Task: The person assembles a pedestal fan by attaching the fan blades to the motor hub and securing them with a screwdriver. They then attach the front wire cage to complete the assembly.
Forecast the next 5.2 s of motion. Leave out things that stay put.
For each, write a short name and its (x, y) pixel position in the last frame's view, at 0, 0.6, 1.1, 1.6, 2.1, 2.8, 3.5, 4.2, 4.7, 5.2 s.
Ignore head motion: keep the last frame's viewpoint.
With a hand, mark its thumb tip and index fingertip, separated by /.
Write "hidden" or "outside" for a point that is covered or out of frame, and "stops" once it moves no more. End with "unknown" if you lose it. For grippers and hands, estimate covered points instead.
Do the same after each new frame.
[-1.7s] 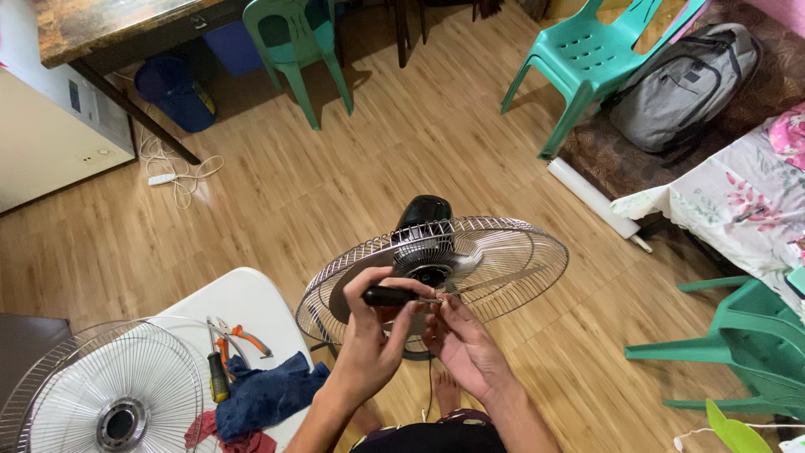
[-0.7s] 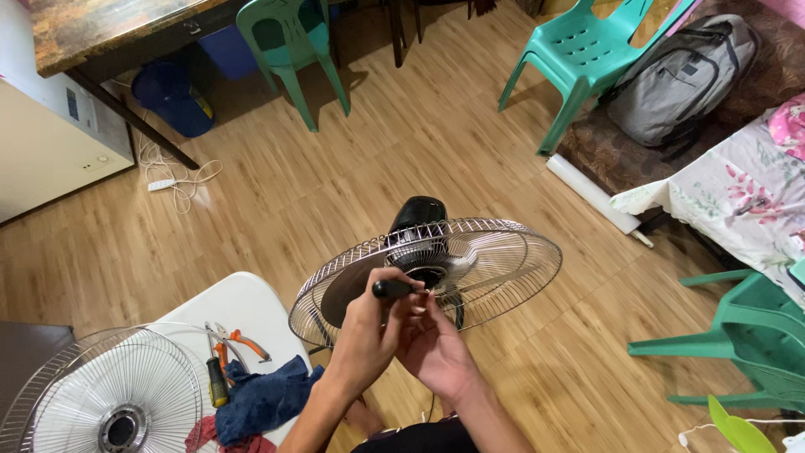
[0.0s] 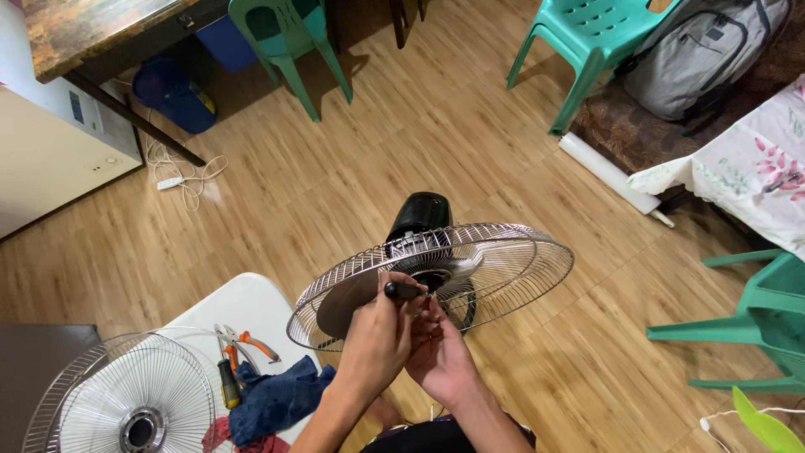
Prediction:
black-handled screwdriver: (405, 291) (366, 304) (315, 390) (485, 441) (568, 341) (520, 284) (494, 306) (554, 353) (426, 376) (454, 388)
small metal screw: (429, 296) hidden hidden hidden hidden (527, 269) hidden hidden hidden hidden
left hand: (410, 303)/(410, 287) (385, 305)/(377, 293) (339, 384)/(327, 373) (502, 414)/(507, 397) (559, 342)/(574, 304) (514, 287)/(521, 267) (487, 306)/(499, 292) (571, 349)/(564, 348) (447, 368)/(447, 365) (468, 371)/(466, 363)
right hand: (437, 300)/(435, 313) (459, 381)/(458, 375) (531, 397)/(530, 396) (541, 402)/(545, 403) (576, 319)/(584, 301) (536, 283)/(538, 276) (515, 263)/(517, 262) (588, 299)/(581, 292) (473, 385)/(475, 366) (467, 317)/(468, 307)

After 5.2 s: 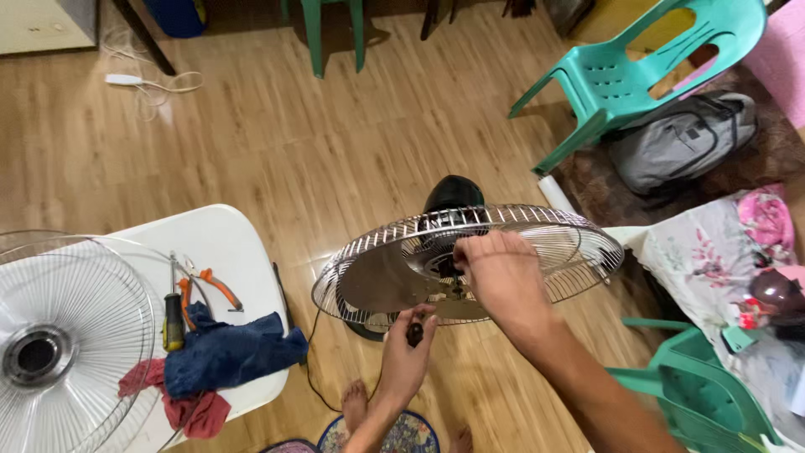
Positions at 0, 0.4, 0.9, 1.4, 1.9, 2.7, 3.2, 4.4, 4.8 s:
black-handled screwdriver: (415, 331) (426, 314) (428, 313) (425, 312) (437, 316) stops
left hand: (433, 318)/(431, 313) (443, 302)/(436, 314) (442, 304)/(433, 320) (439, 304)/(431, 312) (450, 309)/(438, 290) (446, 300)/(444, 291) (448, 299)/(445, 293) (447, 299)/(448, 293) (449, 300)/(450, 299)
right hand: (459, 261)/(462, 252) (462, 272)/(472, 264) (465, 281)/(477, 274) (461, 277)/(478, 271) (459, 273)/(474, 265) (462, 273)/(480, 264) (463, 279)/(476, 280) (460, 272)/(476, 268) (458, 276)/(473, 271)

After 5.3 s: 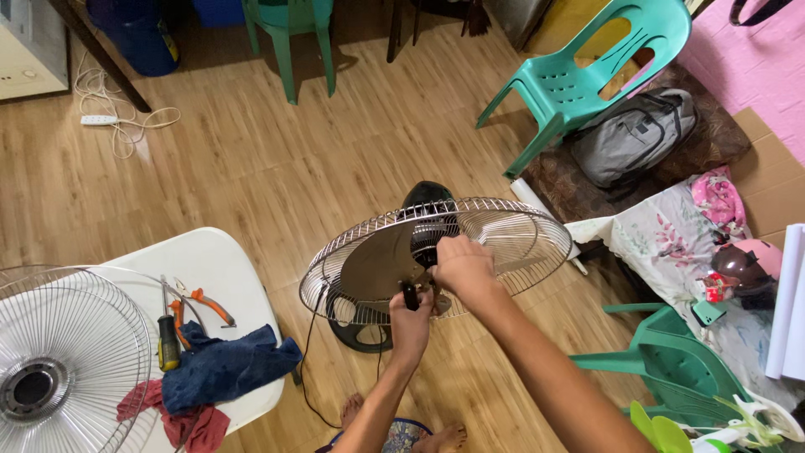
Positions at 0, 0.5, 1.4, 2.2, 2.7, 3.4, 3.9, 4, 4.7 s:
black-handled screwdriver: (410, 294) (409, 294) (433, 331) (430, 275) (404, 239) (397, 237) (376, 243) stops
three-blade fan propeller: (428, 279) (428, 279) (428, 279) (428, 279) (414, 266) (407, 268) (398, 266) stops
left hand: (430, 291)/(430, 305) (431, 289)/(434, 294) (458, 311)/(453, 294) (431, 282)/(439, 265) (408, 250)/(391, 238) (405, 252)/(386, 247) (382, 260)/(373, 257) (381, 261)/(372, 258) (391, 264)/(376, 268)
right hand: (430, 269)/(447, 256) (432, 271)/(448, 255) (463, 302)/(457, 294) (437, 321)/(439, 314) (418, 281)/(411, 266) (419, 277)/(416, 276) stops

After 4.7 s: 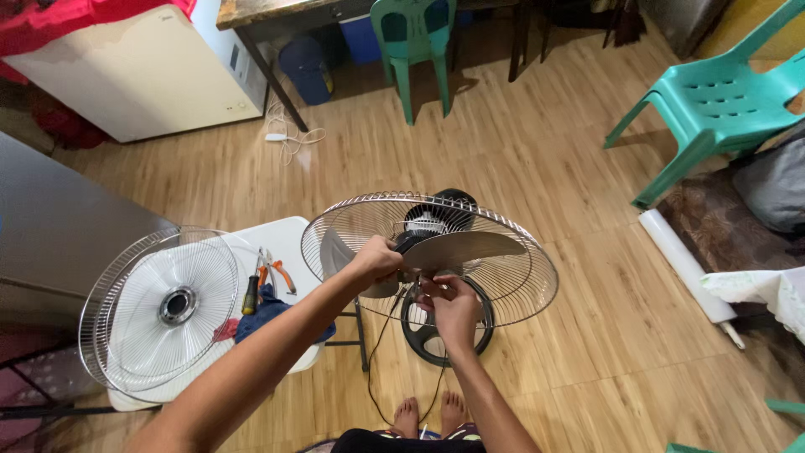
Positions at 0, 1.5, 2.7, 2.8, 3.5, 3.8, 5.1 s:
black-handled screwdriver: (404, 244) (394, 252) (338, 208) (332, 217) (290, 308) (286, 303) (369, 325)
black pedestal fan with rear cage: (430, 233) (430, 233) (427, 242) (429, 238) (367, 245) (369, 245) (364, 240)
left hand: (414, 268)/(401, 269) (406, 262)/(396, 261) (353, 209)/(355, 215) (351, 216)/(352, 222) (304, 290)/(309, 300) (300, 286)/(311, 291) (389, 322)/(391, 323)
right hand: (427, 284)/(429, 282) (423, 278)/(427, 273) (507, 289)/(568, 298) (506, 280)/(567, 285) (441, 224)/(474, 199) (445, 230)/(467, 216) (406, 286)/(429, 256)

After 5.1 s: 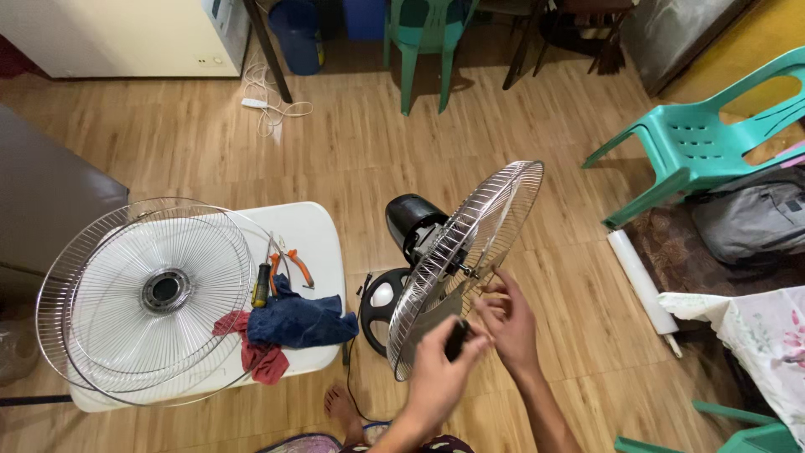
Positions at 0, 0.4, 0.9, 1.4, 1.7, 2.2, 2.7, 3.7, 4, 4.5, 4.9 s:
black-handled screwdriver: (455, 341) (460, 360) (466, 317) (448, 266) stops
left hand: (482, 340)/(479, 340) (488, 358)/(484, 358) (487, 311)/(481, 305) (465, 266)/(462, 269) (463, 269)/(458, 270) (459, 273)/(451, 269) (457, 275)/(448, 263) (453, 271)/(434, 259) stops
right hand: (473, 298)/(494, 268) (461, 285)/(479, 262) (470, 286)/(476, 264) (469, 283)/(474, 263) (465, 288)/(468, 261) (461, 283)/(464, 260) (461, 281)/(465, 265) (464, 277)/(459, 258) stops

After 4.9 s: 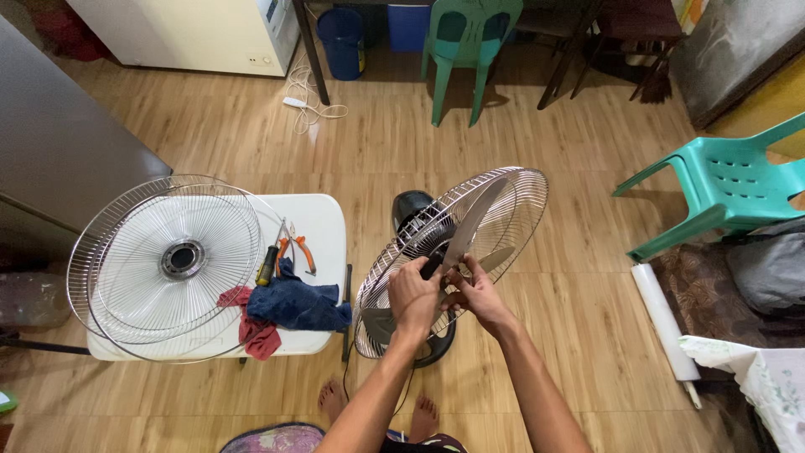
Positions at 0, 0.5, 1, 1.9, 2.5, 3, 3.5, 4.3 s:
left hand: (440, 270)/(425, 261) (442, 272)/(425, 258) (441, 267)/(426, 261) (446, 267)/(433, 259) (449, 266)/(445, 267) (442, 269)/(443, 267) (444, 276)/(443, 267) (444, 271)/(441, 261)

